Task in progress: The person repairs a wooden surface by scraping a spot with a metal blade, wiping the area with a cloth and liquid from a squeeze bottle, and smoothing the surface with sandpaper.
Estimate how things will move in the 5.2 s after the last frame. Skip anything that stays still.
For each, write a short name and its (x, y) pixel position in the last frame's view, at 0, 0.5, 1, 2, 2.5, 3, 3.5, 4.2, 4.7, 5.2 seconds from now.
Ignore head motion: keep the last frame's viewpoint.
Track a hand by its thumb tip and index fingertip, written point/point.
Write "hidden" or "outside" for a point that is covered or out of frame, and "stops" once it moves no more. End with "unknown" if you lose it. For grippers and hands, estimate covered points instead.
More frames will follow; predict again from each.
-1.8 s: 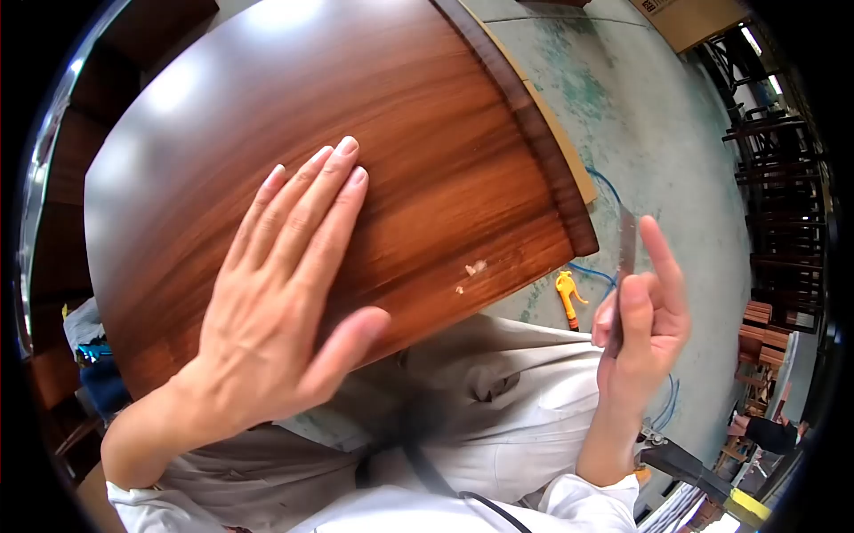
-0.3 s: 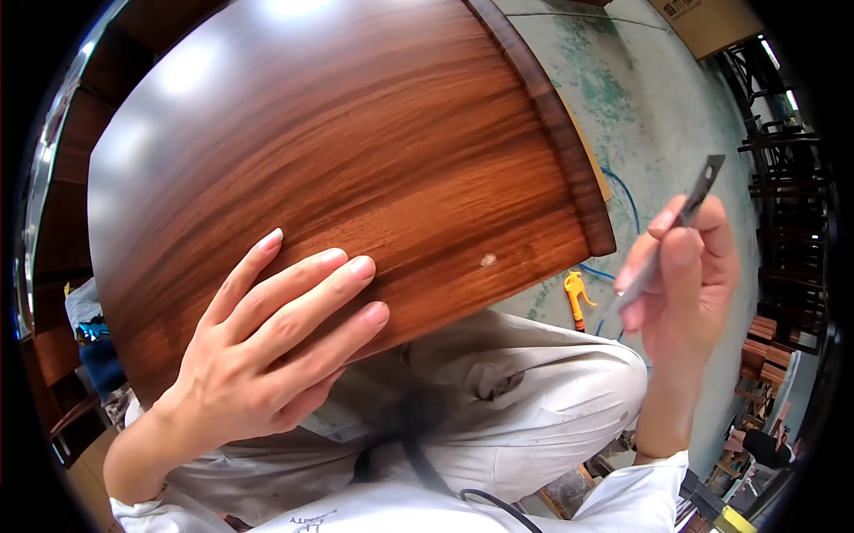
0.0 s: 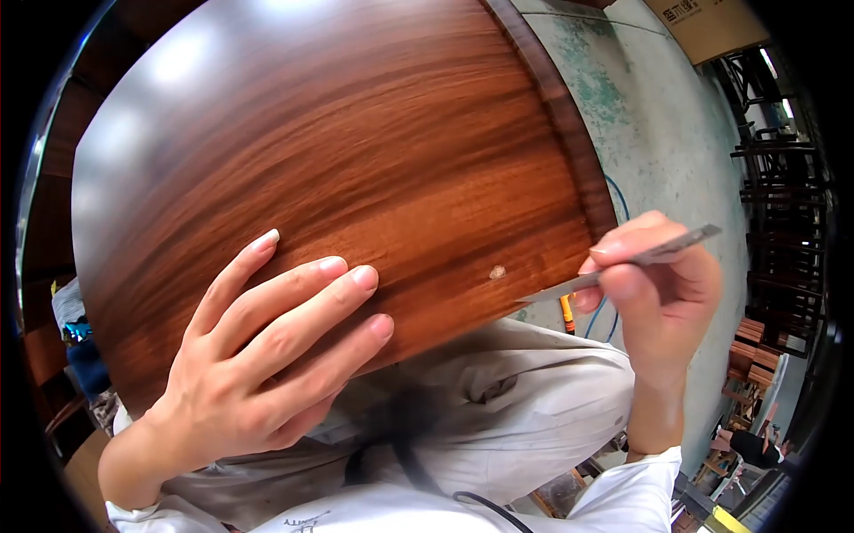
thin metal scraper blade: (621, 265) (605, 279) (595, 281) (596, 282) (601, 284) (597, 287) (652, 318) (516, 265) (515, 266) (506, 275)
left hand: (312, 372)/(375, 329) (307, 380)/(369, 333) (316, 383)/(373, 338) (319, 385)/(375, 338) (319, 385)/(375, 338) (324, 385)/(379, 340) (398, 364)/(499, 282) (462, 265)/(496, 241) (457, 258)/(490, 249) (456, 262)/(488, 258)
right hand: (602, 262)/(604, 245) (562, 285)/(586, 262) (554, 285)/(574, 261) (550, 279)/(574, 260) (554, 286)/(576, 262) (584, 273)/(586, 266) (646, 347)/(649, 296) (550, 291)/(552, 273) (536, 279)/(545, 271) (532, 281)/(535, 275)

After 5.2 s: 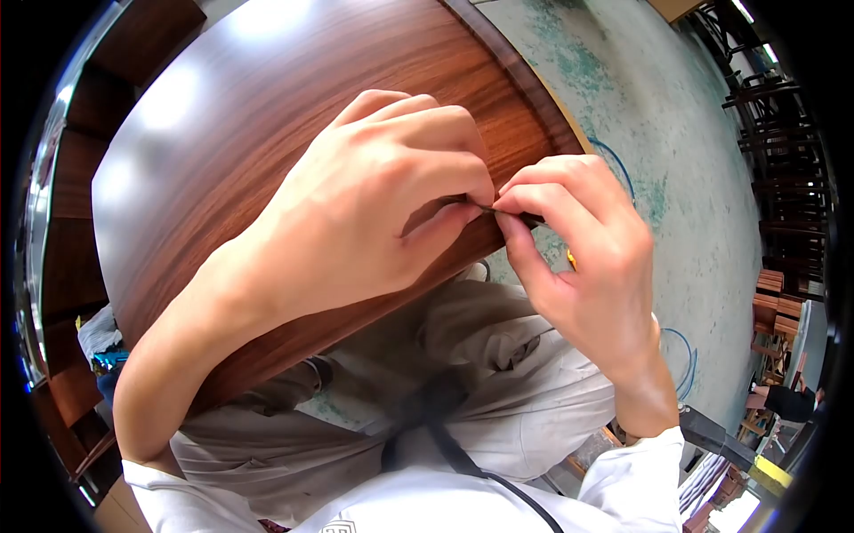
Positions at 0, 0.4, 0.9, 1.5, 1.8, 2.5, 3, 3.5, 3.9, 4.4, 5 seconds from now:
thin metal scraper blade: (492, 209) (487, 222) (494, 215) (491, 207) (489, 211) (489, 203) (484, 199) (499, 216) (614, 181) (477, 227) (485, 233)
left hand: (449, 206)/(472, 195) (429, 223)/(447, 212) (446, 212)/(458, 207) (442, 209)/(471, 198) (445, 211)/(470, 203) (434, 219)/(466, 201) (433, 222)/(472, 198) (435, 229)/(482, 205) (444, 270)/(491, 208) (430, 238)/(456, 191) (440, 235)/(459, 209)
right hand: (519, 215)/(516, 203) (517, 230)/(516, 220) (518, 219)/(523, 211) (517, 210)/(516, 200) (514, 210)/(514, 200) (522, 198)/(519, 187) (507, 196)/(507, 183) (533, 205)/(532, 193) (639, 214)/(644, 206) (531, 240)/(532, 227) (507, 242)/(510, 221)

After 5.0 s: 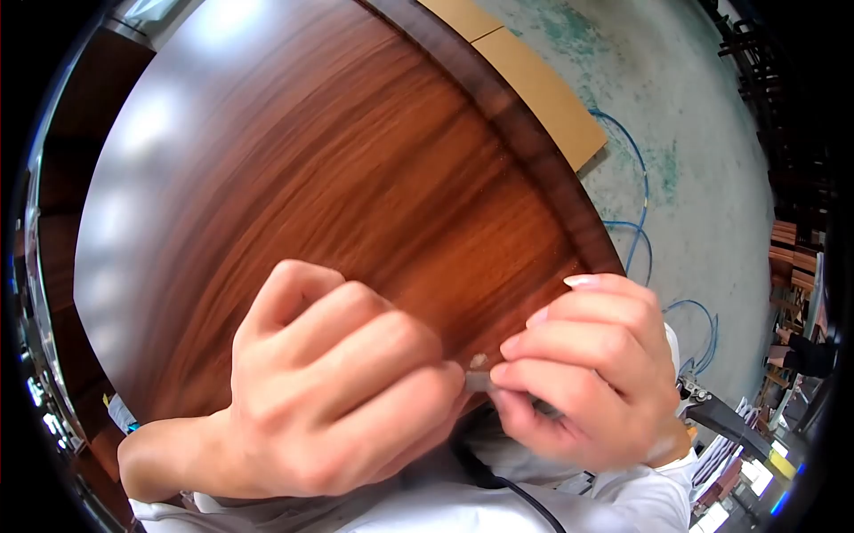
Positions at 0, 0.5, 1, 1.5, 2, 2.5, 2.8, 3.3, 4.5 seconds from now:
thin metal scraper blade: (478, 381) (478, 369) (478, 349) (616, 442) (604, 385) (574, 364) (629, 288) (469, 356) (481, 356)
left hand: (426, 377)/(440, 374) (420, 369)/(434, 370) (420, 348)/(432, 352) (489, 462)/(530, 483) (412, 450)/(397, 441) (492, 387)/(482, 370) (402, 348)/(441, 285) (418, 389)/(426, 393) (422, 363)/(458, 364)
right hand: (507, 370)/(506, 372) (504, 365)/(505, 364) (507, 347)/(518, 345) (595, 471)/(573, 422) (586, 421)/(576, 362) (586, 395)/(570, 341) (639, 313)/(610, 252) (539, 346)/(532, 356) (522, 341)/(518, 354)

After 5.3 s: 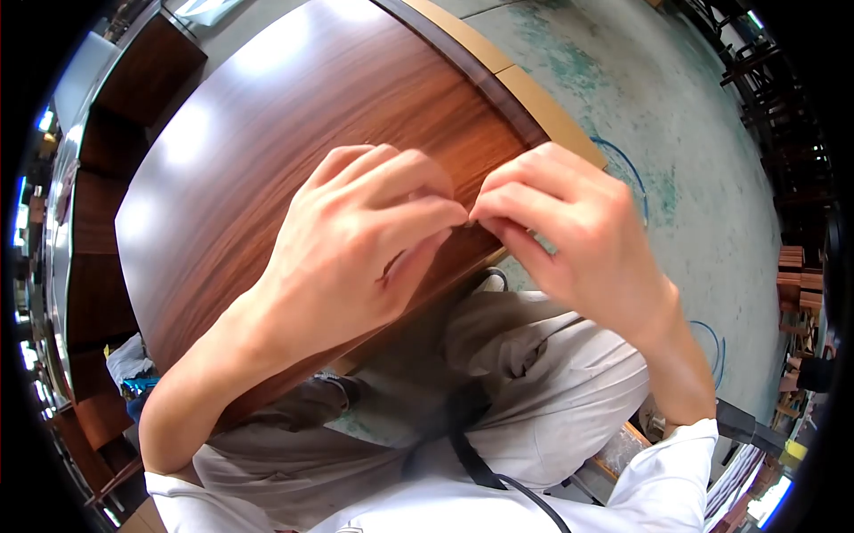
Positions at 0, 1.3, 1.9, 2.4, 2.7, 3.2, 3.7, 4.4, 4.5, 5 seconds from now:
thin metal scraper blade: (470, 221) (475, 210) (473, 214) (470, 216) (470, 224) (468, 214) (471, 222) (473, 228) (485, 238) (518, 154)
left hand: (423, 233)/(451, 219) (429, 221)/(457, 206) (426, 227)/(454, 214) (423, 231)/(453, 215) (419, 235)/(451, 221) (418, 226)/(447, 210) (419, 237)/(453, 221) (426, 245)/(455, 226) (420, 259)/(449, 232) (430, 293)/(456, 240)
right hand: (499, 219)/(496, 212) (503, 215)/(498, 205) (503, 215)/(497, 207) (499, 217)/(493, 208) (501, 228)/(493, 218) (502, 216)/(496, 207) (503, 225)/(499, 215) (504, 229)/(498, 222) (536, 224)/(533, 214) (558, 199)/(560, 188)

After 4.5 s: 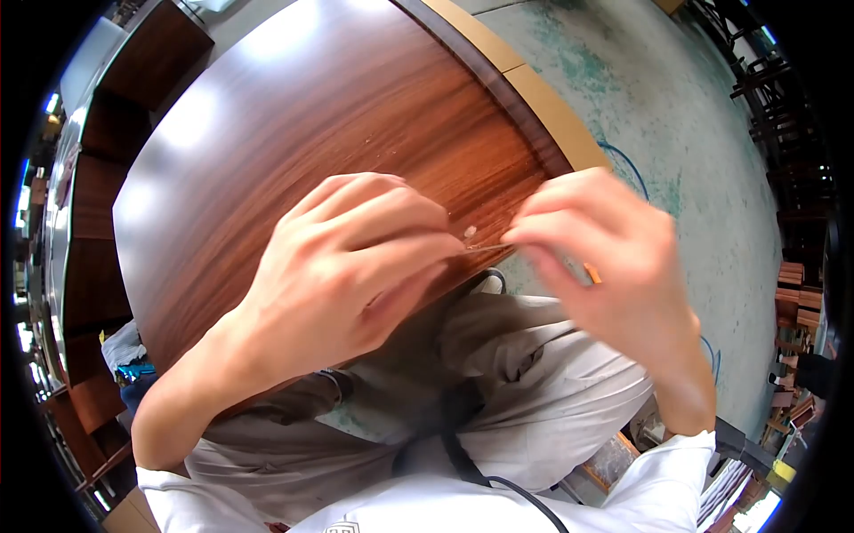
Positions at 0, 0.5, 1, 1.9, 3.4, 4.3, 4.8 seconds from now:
thin metal scraper blade: (486, 248) (525, 161) (467, 224) (552, 181) hidden hidden hidden
small white squeeze bottle: hidden hidden hidden hidden (251, 415) (221, 386) (227, 378)
left hand: (418, 265)/(449, 240) (427, 300)/(455, 248) (421, 242)/(446, 220) (437, 288)/(474, 223) (259, 414)/(253, 416) (225, 384)/(221, 385) (230, 380)/(226, 380)
right hand: (539, 236)/(538, 227) (565, 210)/(567, 200) (501, 220)/(501, 215) (586, 217)/(588, 203) (611, 61)/(601, 89) (654, 97)/(630, 124) (682, 106)/(652, 137)

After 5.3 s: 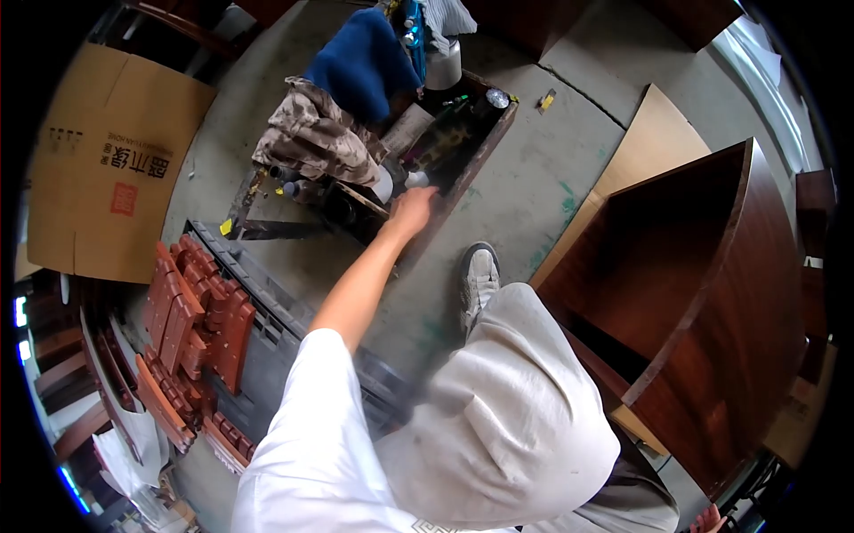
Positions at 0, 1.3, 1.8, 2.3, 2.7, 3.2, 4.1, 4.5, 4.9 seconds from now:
small white squeeze bottle: (416, 179) (416, 179) (418, 172) (603, 189) (729, 521) (733, 510) (752, 436) stops
piece of sandpaper: hidden (396, 220) (397, 213) (524, 174) (679, 531) (685, 518) (681, 512) (682, 524) (671, 526)
left hand: (428, 197)/(436, 188) (410, 189)/(397, 177) (418, 180)/(404, 174) (580, 214)/(573, 176) (715, 516)/(734, 501) (719, 510)/(728, 497) (739, 434)/(745, 423) stops
right hand: (728, 516)/(713, 505) (747, 514)/(731, 502) (738, 515)/(725, 503) (730, 524)/(722, 496) outside/(698, 497) (682, 511)/(698, 496) (683, 521)/(718, 490) outside/(716, 505) outside/(700, 510)

